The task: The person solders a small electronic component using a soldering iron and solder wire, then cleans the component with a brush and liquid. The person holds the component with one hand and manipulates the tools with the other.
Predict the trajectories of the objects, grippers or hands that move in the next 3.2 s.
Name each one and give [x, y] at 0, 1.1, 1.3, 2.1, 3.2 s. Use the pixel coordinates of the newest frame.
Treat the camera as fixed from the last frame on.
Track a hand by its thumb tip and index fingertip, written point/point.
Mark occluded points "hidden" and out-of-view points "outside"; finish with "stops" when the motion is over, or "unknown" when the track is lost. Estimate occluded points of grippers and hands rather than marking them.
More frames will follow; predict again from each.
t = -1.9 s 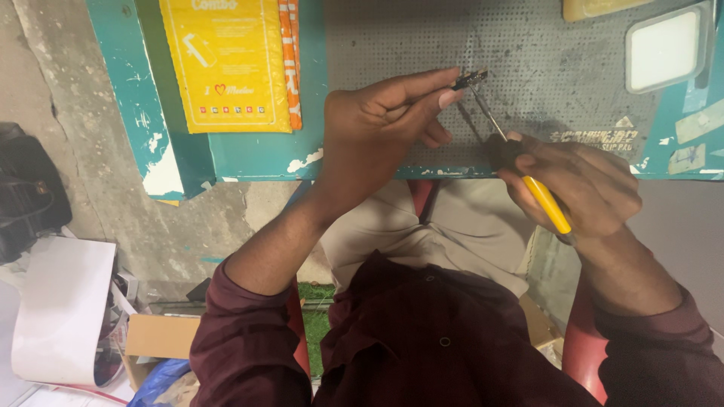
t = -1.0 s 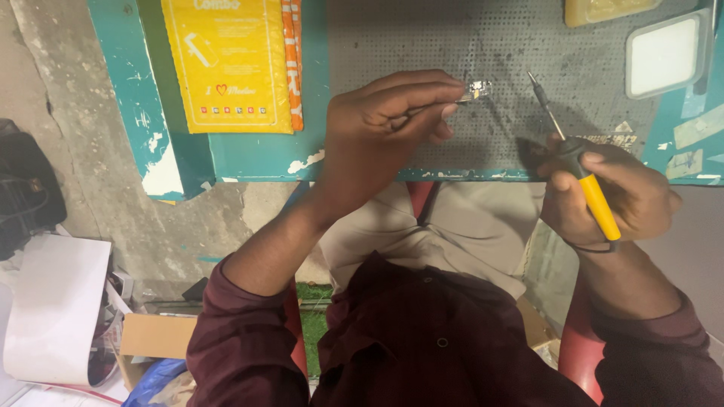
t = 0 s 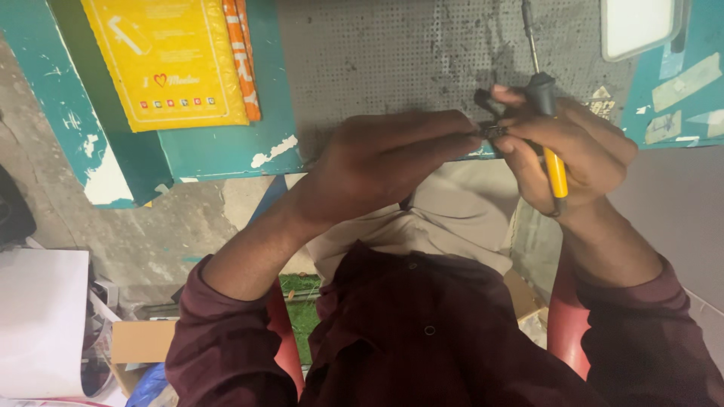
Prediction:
yellow-handled soldering iron: [545, 113] [559, 110] [559, 111] outside hidden
small black circuit board: [489, 130] [498, 125] [497, 124] [461, 85] [443, 68]
left hand: [445, 157]/[471, 140] [445, 146]/[490, 133] [457, 144]/[494, 123] [439, 104]/[434, 94] [422, 91]/[416, 80]
right hand: [501, 130]/[512, 123] [513, 131]/[526, 119] [518, 130]/[528, 118] [667, 133]/outside outside

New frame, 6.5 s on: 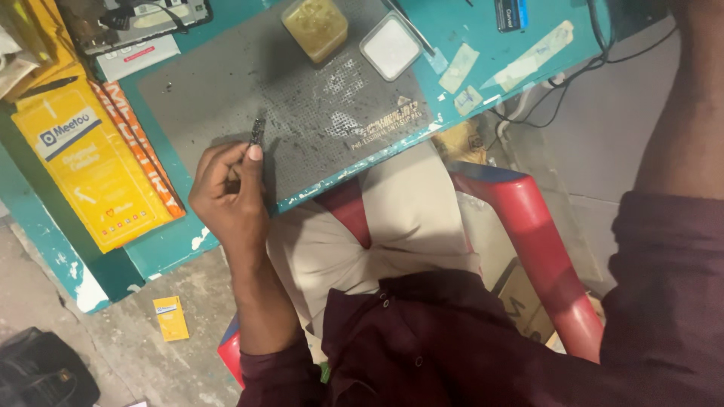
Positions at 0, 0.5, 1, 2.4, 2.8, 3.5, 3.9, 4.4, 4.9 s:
small black circuit board: [258, 131] [274, 133] [285, 117] [314, 131] [314, 132] [314, 132] [313, 137] [314, 129] [308, 127]
left hand: [256, 150]/[251, 148] [269, 147]/[265, 145] [280, 133]/[275, 130] [297, 143]/[284, 138] [295, 144]/[281, 135] [299, 143]/[284, 134] [301, 146]/[286, 138] [297, 144]/[289, 141] [296, 143]/[294, 141]

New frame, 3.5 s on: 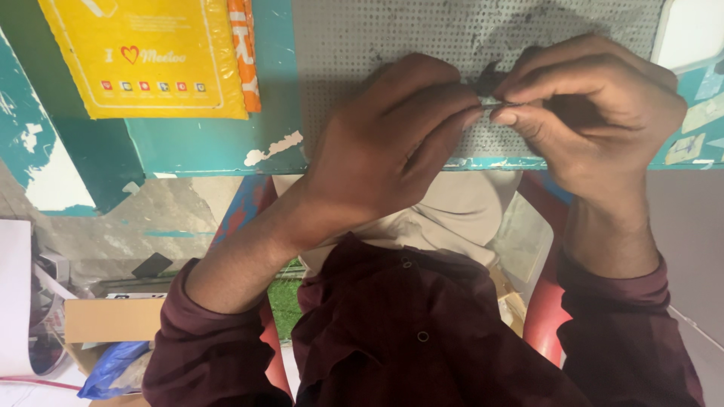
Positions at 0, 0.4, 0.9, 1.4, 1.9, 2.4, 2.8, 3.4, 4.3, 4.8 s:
small black circuit board: [493, 105] [489, 114] [508, 109] [507, 103] [505, 109] [512, 116] [508, 116] [505, 116] [486, 112] [501, 123]
left hand: [475, 118]/[474, 98] [483, 131]/[474, 107] [479, 123]/[469, 110] [486, 126]/[472, 113] [482, 134]/[471, 118] [472, 145]/[460, 131] [472, 142]/[465, 128] [476, 137]/[469, 128] [475, 135]/[462, 125] [481, 144]/[469, 135]
right hand: [493, 105]/[521, 94] [511, 109]/[529, 98] [503, 119]/[511, 109] [518, 112]/[514, 106] [516, 115]/[512, 101] [528, 123]/[532, 99] [523, 117]/[531, 94] [516, 117]/[525, 98] [505, 113]/[517, 87] [497, 115]/[513, 101]

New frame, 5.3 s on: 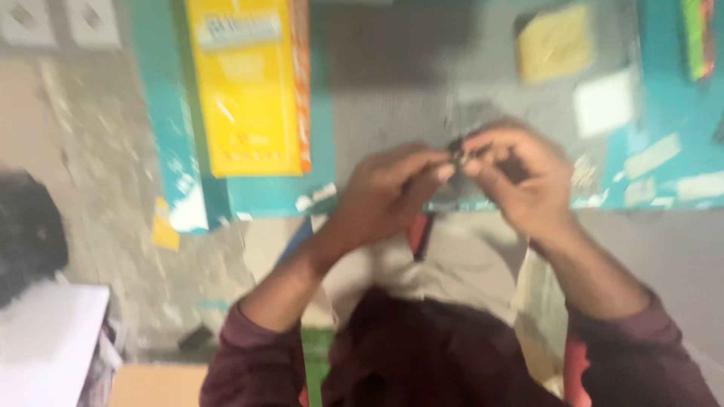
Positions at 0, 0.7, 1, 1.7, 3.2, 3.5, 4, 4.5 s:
small black circuit board: [458, 159] [458, 171] [446, 189] [448, 176] [448, 167] [453, 167] [460, 171] [459, 171]
left hand: [447, 176]/[450, 163] [445, 184]/[448, 166] [438, 197]/[436, 185] [441, 183]/[445, 174] [437, 171]/[440, 161] [437, 178]/[442, 166] [441, 184]/[450, 166] [445, 188]/[451, 166]
right hand: [467, 164]/[470, 148] [465, 169]/[465, 155] [450, 191]/[452, 180] [454, 183]/[454, 179] [450, 175]/[463, 167] [464, 171]/[475, 167] [471, 166]/[481, 164] [474, 163]/[482, 164]

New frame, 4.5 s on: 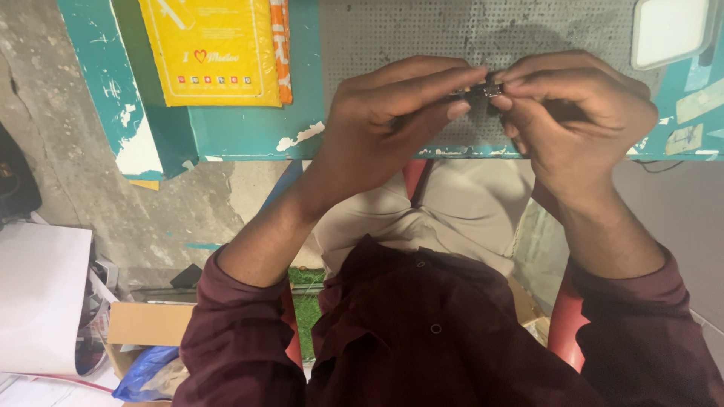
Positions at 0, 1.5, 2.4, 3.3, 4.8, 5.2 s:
small black circuit board: [484, 90] [481, 87] [479, 89] [469, 99] [515, 75] [508, 77]
left hand: [465, 113]/[477, 79] [463, 116]/[471, 77] [462, 113]/[469, 75] [452, 120]/[461, 83] [144, 331]/[94, 333] [181, 302]/[127, 298]
right hand: [504, 82]/[515, 83] [505, 88]/[521, 66] [499, 88]/[516, 71] [496, 105]/[498, 73] [535, 101]/[547, 73] [523, 100]/[533, 74]

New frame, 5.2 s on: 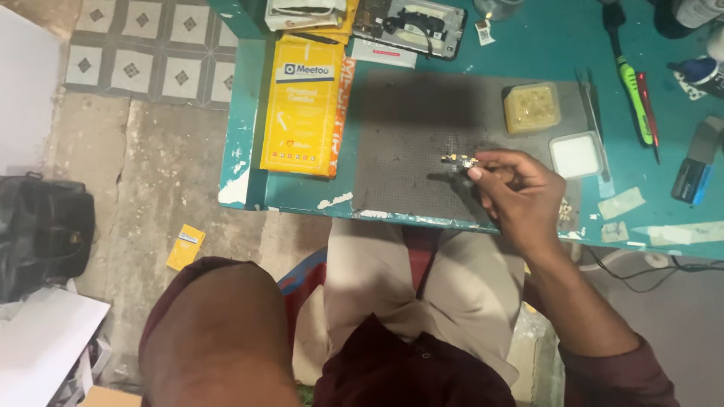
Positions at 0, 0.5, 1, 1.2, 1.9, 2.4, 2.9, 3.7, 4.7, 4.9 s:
small black circuit board: [459, 161] [456, 157] [449, 154] [453, 154] [446, 169] [448, 174] [451, 175] [448, 175] [448, 167] [450, 169]
left hand: [264, 219]/[252, 195] [303, 198]/[293, 169] [364, 194]/[360, 163] [390, 176]/[385, 143] [436, 178]/[442, 151] [432, 183]/[440, 162] [435, 186]/[441, 169] [429, 193]/[443, 180] [432, 175]/[440, 167] [437, 171]/[441, 165]
right hand: [470, 173]/[474, 159] [470, 174]/[475, 159] [465, 166]/[469, 152] [468, 167]/[472, 152] [464, 182]/[467, 166] [461, 182]/[461, 167] [458, 182]/[460, 171] [460, 176]/[452, 169] [458, 175]/[456, 156] [461, 171]/[459, 158]

